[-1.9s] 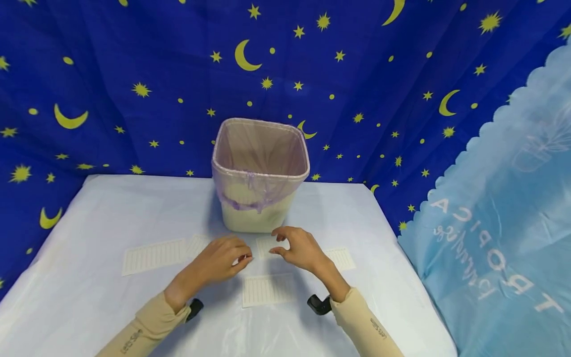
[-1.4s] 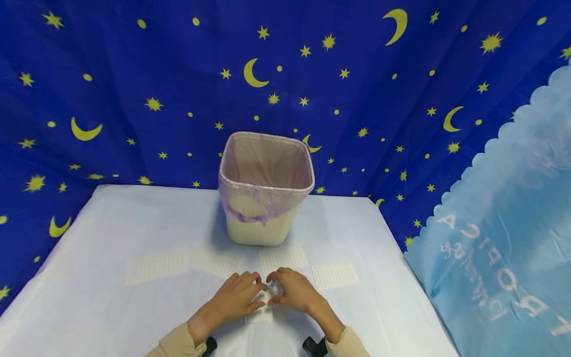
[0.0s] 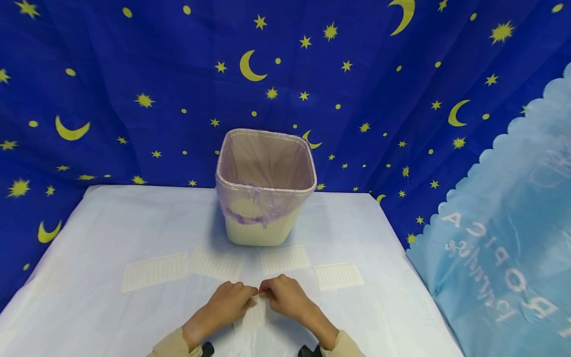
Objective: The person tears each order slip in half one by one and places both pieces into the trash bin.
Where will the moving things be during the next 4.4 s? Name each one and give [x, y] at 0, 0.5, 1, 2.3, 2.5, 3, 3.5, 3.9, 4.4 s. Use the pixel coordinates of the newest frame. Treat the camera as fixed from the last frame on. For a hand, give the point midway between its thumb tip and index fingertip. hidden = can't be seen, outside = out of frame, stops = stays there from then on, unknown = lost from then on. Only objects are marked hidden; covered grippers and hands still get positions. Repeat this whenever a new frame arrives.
white paper order slip: [255, 312] [245, 309] [242, 304] [249, 301] stops
left hand: [255, 300] [243, 296] [239, 291] [247, 296] [245, 298] [243, 296] [239, 296] [245, 295] [245, 295]
right hand: [259, 296] [249, 291] [254, 286] [246, 288] [250, 289] [253, 288] [247, 292] [251, 291] [253, 291]

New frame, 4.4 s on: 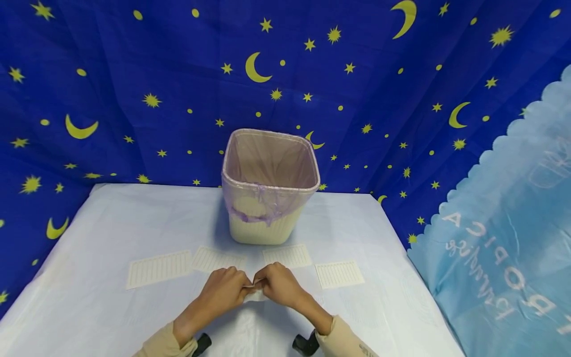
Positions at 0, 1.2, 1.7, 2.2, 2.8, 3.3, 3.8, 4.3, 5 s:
white paper order slip: [254, 295] [254, 292] [254, 292] [258, 290] [255, 290] [255, 292] [256, 291] [259, 290] [261, 273]
left hand: [249, 292] [252, 293] [253, 292] [254, 290] [252, 293] [251, 294] [251, 292] [253, 293] [251, 278]
right hand: [257, 288] [253, 291] [256, 289] [254, 287] [256, 292] [255, 290] [255, 290] [258, 289] [262, 268]

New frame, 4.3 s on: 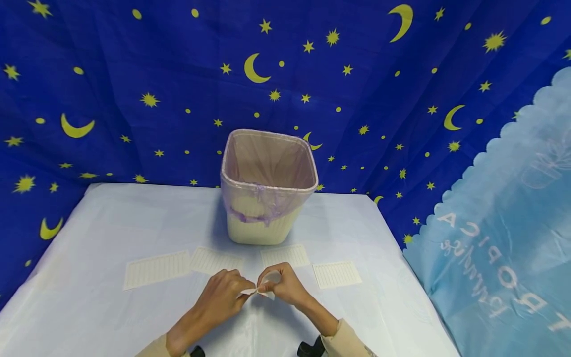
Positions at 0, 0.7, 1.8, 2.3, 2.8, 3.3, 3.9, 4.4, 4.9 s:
white paper order slip: [257, 291] [259, 273] [265, 195] [269, 164] [268, 161] [267, 168] [270, 178] [266, 180] hidden
left hand: [252, 293] [250, 278] [252, 189] [254, 161] [254, 155] [250, 159] [253, 171] [254, 173] [252, 176]
right hand: [256, 289] [261, 268] [274, 190] [281, 158] [276, 152] [278, 158] [276, 173] [275, 178] [273, 179]

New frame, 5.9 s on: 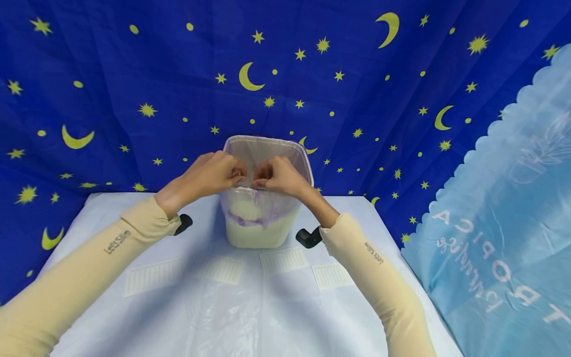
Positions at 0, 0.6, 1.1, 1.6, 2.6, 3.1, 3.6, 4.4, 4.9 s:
left hand: [240, 178] [224, 198] [197, 230] [176, 250] [157, 265] [154, 271] [153, 274] [150, 272] [164, 269]
right hand: [252, 184] [231, 204] [208, 227] [181, 244] [164, 264] [160, 271] [163, 271] [161, 267] [171, 267]

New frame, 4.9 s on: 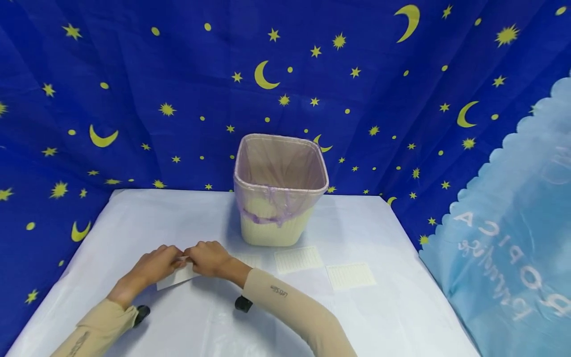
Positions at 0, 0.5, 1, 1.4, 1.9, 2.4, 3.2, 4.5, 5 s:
long white paper order slip: [180, 274] [205, 269] [226, 262] [233, 260] [243, 256] [254, 250] [266, 239] stops
white paper order slip: [243, 262] hidden hidden hidden [248, 283] stops
left hand: [182, 263] [209, 261] [222, 256] [228, 254] [237, 250] [250, 242] [257, 228] [264, 237] [261, 240]
right hand: [188, 262] [216, 257] [236, 253] [236, 248] [247, 244] [258, 237] [272, 225] [270, 228] [266, 233]

